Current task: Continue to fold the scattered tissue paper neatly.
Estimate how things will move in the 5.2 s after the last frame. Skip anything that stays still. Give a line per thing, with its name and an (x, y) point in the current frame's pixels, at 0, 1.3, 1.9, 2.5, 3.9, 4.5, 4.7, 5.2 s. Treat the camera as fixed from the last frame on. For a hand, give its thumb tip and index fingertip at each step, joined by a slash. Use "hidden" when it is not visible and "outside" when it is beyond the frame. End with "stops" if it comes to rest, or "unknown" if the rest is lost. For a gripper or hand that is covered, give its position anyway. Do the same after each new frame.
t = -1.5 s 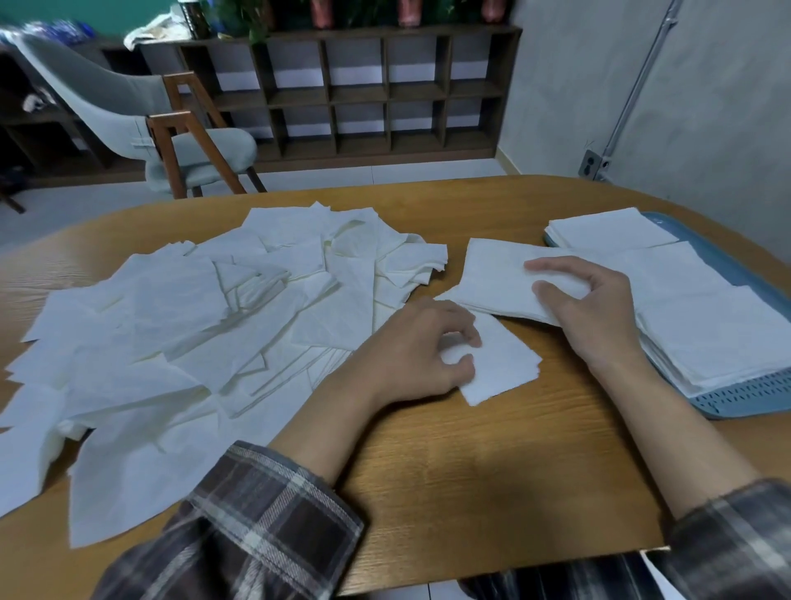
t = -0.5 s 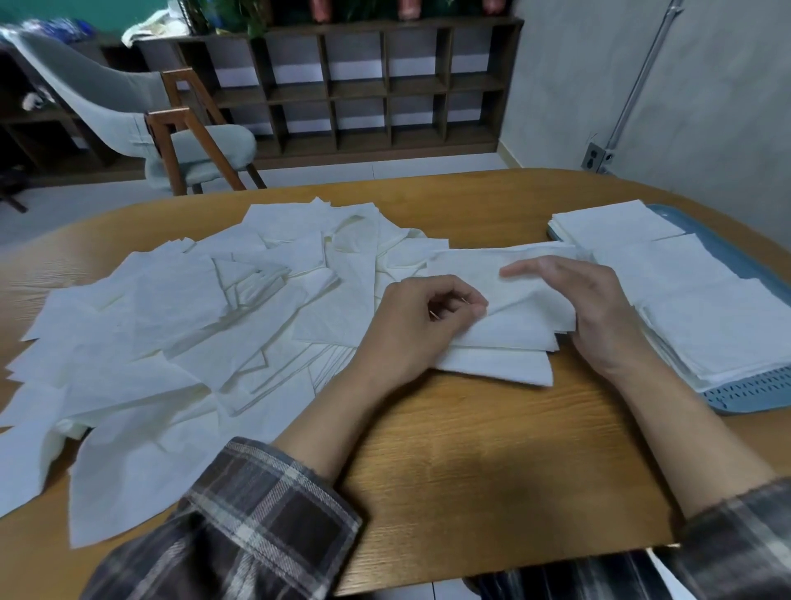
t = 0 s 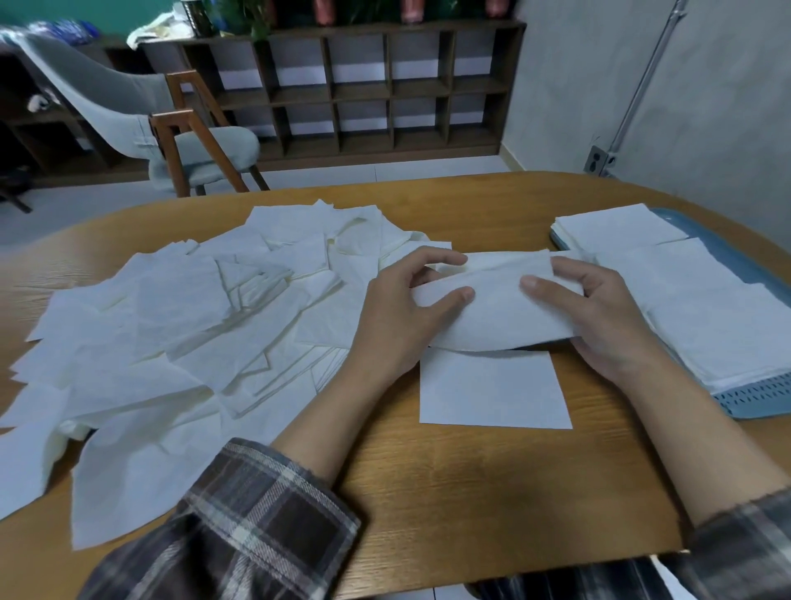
stack of folded white tissues: (504, 294) (498, 304) (509, 285) (485, 329) (530, 282) (530, 261) (523, 286) (522, 276)
white tissue: (492, 388) (492, 388) (497, 358) (485, 326) hidden hidden hidden hidden
white tissue: (418, 258) (418, 258) (418, 258) (418, 258) (442, 292) (469, 289) (484, 302) (510, 334)
left hand: (470, 291)/(464, 266) (467, 302)/(458, 256) (493, 335)/(486, 337) (478, 309)/(465, 303) (441, 313)/(440, 289) (458, 271)/(448, 301) (473, 276)/(465, 302) (479, 277)/(483, 300)
right hand: (524, 279)/(513, 270) (512, 296)/(502, 272) (530, 263)/(513, 261) (496, 308)/(479, 282) (559, 281)/(542, 252) (550, 268)/(537, 244) (524, 279)/(503, 274) (506, 307)/(504, 308)

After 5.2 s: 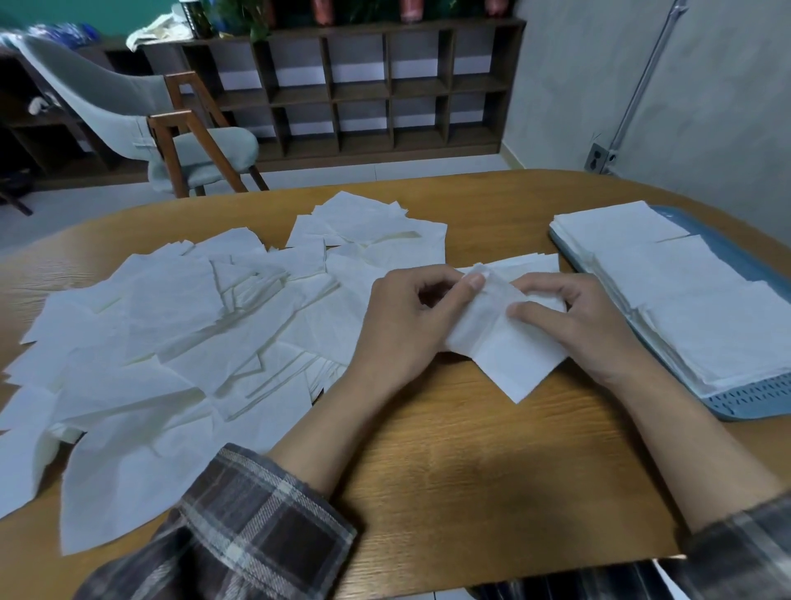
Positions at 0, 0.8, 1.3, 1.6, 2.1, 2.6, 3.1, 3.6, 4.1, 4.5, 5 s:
stack of folded white tissues: (519, 275) (493, 297) (498, 296) (495, 290) (521, 276) (529, 274) (523, 282) (486, 319) (483, 319) (493, 304) (512, 279)
white tissue: (507, 334) (493, 292) (498, 296) (494, 288) hidden hidden hidden hidden hidden hidden hidden
white tissue: hidden hidden hidden hidden (445, 306) (452, 300) (480, 321) (486, 322) (483, 319) (493, 302) hidden
left hand: (475, 276)/(479, 299) (470, 288)/(454, 261) (461, 274)/(437, 244) (467, 280)/(441, 231) (454, 323)/(442, 274) (447, 307)/(443, 313) (461, 275)/(468, 284) (462, 294)/(456, 267) (460, 284)/(457, 266) (471, 283)/(460, 252) (449, 308)/(439, 252)
right hand: (503, 306)/(500, 307) (505, 290)/(502, 250) (510, 287)/(522, 220) (507, 286)/(539, 209) (543, 279)/(529, 254) (550, 276)/(533, 253) (528, 274)/(498, 273) (497, 299)/(488, 260) (499, 285)/(496, 234) (513, 272)/(530, 212) (533, 279)/(520, 259)

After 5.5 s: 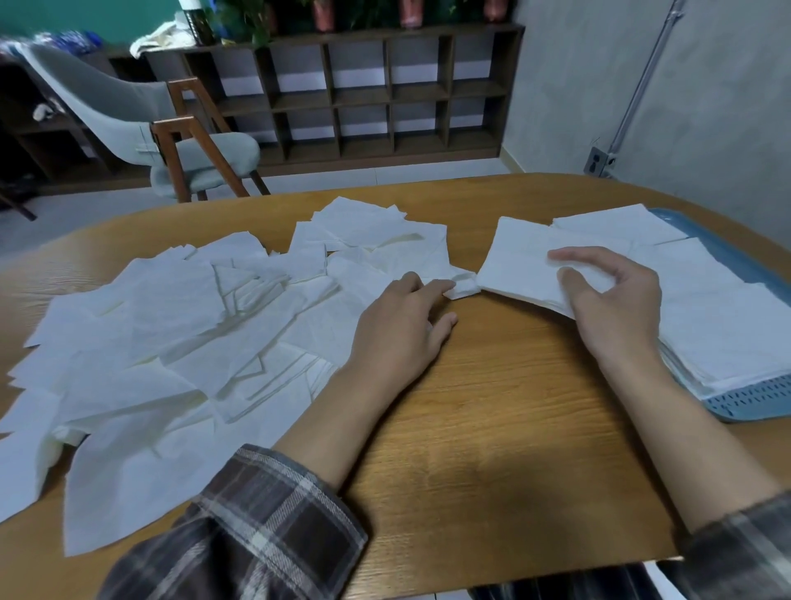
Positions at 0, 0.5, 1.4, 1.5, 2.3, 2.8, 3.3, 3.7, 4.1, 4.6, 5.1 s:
stack of folded white tissues: (539, 266) (538, 268) (533, 258) (534, 270) (529, 280) (537, 261) (531, 262) (516, 243) (506, 263) (507, 285) (489, 321)
white tissue: (433, 275) (446, 282) (463, 306) (467, 308) (475, 330) (518, 318) (516, 319) (499, 338) (495, 342) (505, 315) (489, 321)
left hand: (455, 310)/(453, 280) (453, 307)/(449, 309) (427, 243)/(431, 270) (427, 251)/(431, 275) (470, 274)/(473, 278) (482, 270)/(469, 261) (505, 314)/(492, 301) (468, 299)/(488, 304) (469, 296)/(465, 327) (473, 288)/(476, 293) (467, 278)/(468, 281)
right hand: (569, 271)/(550, 256) (565, 271)/(545, 255) (552, 251)/(535, 245) (539, 257)/(518, 258) (520, 298)/(487, 286) (535, 264)/(531, 266) (519, 274)/(525, 277) (547, 246)/(527, 247) (514, 279)/(512, 290) (517, 277)/(509, 269) (506, 286)/(483, 269)

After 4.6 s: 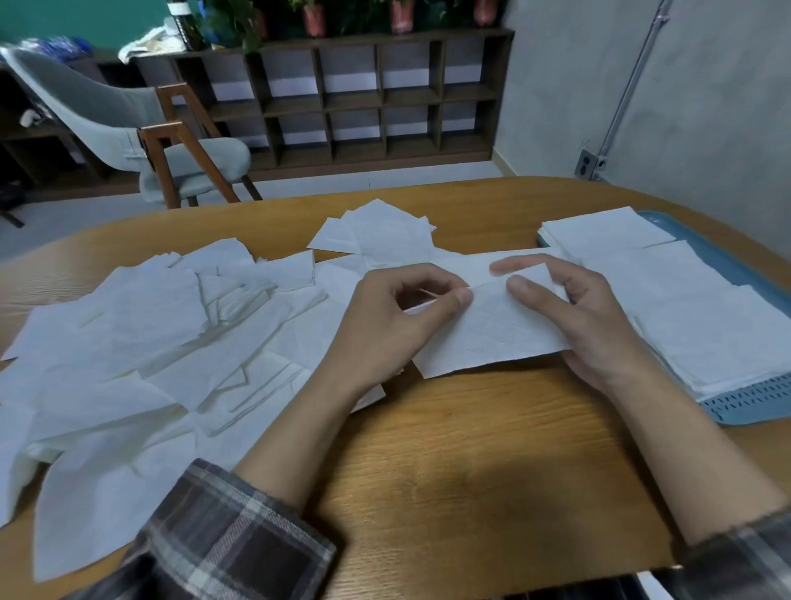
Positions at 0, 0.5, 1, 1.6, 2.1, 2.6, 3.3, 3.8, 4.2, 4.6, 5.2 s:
stack of folded white tissues: (494, 291) (476, 328) (479, 313) (501, 298) (525, 280) (533, 263) (535, 254) (531, 253) (511, 259) (506, 277) (503, 287)
white tissue: (492, 322) (476, 328) (479, 313) hidden hidden hidden hidden hidden hidden hidden hidden
white tissue: hidden hidden hidden (427, 308) (436, 312) (445, 319) (447, 317) (469, 313) (474, 362) (477, 393) (485, 343)
left hand: (459, 294)/(463, 299) (454, 284)/(455, 287) (439, 277)/(448, 265) (422, 288)/(424, 265) (422, 308)/(422, 287) (426, 309)/(426, 311) (423, 305)/(430, 310) (443, 308)/(437, 308) (453, 294)/(454, 299) (471, 334)/(474, 340) (469, 315)/(467, 301)
right hand: (504, 283)/(496, 275) (493, 292)/(470, 275) (493, 277)/(522, 205) (523, 294)/(506, 285) (556, 277)/(535, 269) (562, 263)/(543, 255) (566, 259)/(546, 249) (561, 256)/(541, 239) (534, 260)/(516, 251) (538, 253)/(505, 263) (528, 260)/(489, 281)

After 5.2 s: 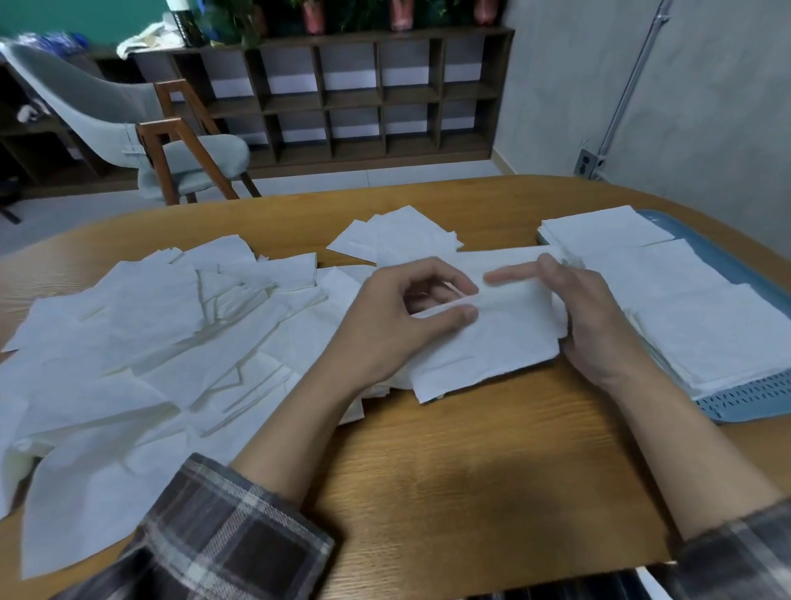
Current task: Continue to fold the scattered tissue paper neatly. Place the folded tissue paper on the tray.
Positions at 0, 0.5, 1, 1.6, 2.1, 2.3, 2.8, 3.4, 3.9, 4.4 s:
stack of folded white tissues: (504, 285) (476, 316) (487, 308) (475, 305) (514, 281) (598, 255) (673, 260) (668, 262) (666, 269) (666, 269)
white tissue: (486, 340) (476, 316) (487, 308) hidden hidden hidden hidden hidden hidden hidden
left hand: (470, 313)/(468, 298) (460, 290)/(449, 274) (450, 252)/(457, 267) (435, 299)/(454, 283) (496, 307)/(482, 257) (565, 281)/(551, 238) (642, 276)/(627, 252) (642, 272)/(624, 251) (651, 293)/(620, 248) (542, 311)/(532, 272)
right hand: (530, 258)/(490, 278) (497, 286)/(478, 282) (512, 274)/(521, 207) (491, 315)/(486, 268) (534, 297)/(537, 229) (625, 269)/(624, 217) (707, 276)/(700, 236) (711, 263)/(696, 227) (656, 274)/(642, 239) (635, 252)/(616, 235)

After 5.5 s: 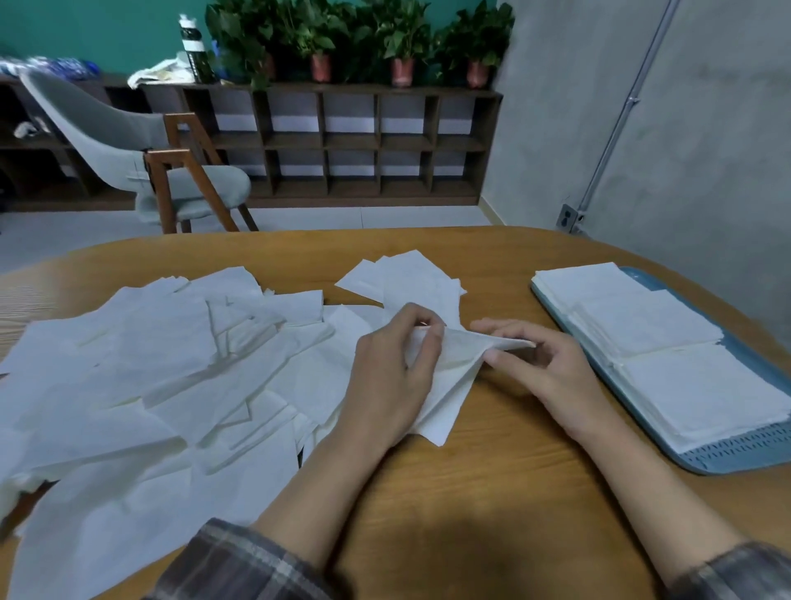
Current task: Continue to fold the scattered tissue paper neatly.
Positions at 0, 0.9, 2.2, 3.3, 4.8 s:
white tissue: (463, 350) (494, 327) (478, 381) (513, 337) (504, 323)
white tissue: (442, 402) (471, 395) (473, 386) (514, 338) (506, 324)
white tissue: hidden hidden (429, 427) (429, 427) (443, 402)
left hand: (434, 329)/(441, 337) (488, 434)/(476, 425) (460, 350)/(447, 332) (424, 364)/(426, 337) (428, 341)/(441, 320)
right hand: (482, 356)/(485, 351) (524, 340)/(496, 314) (486, 362)/(468, 356) (540, 332)/(524, 318) (525, 322)/(496, 311)

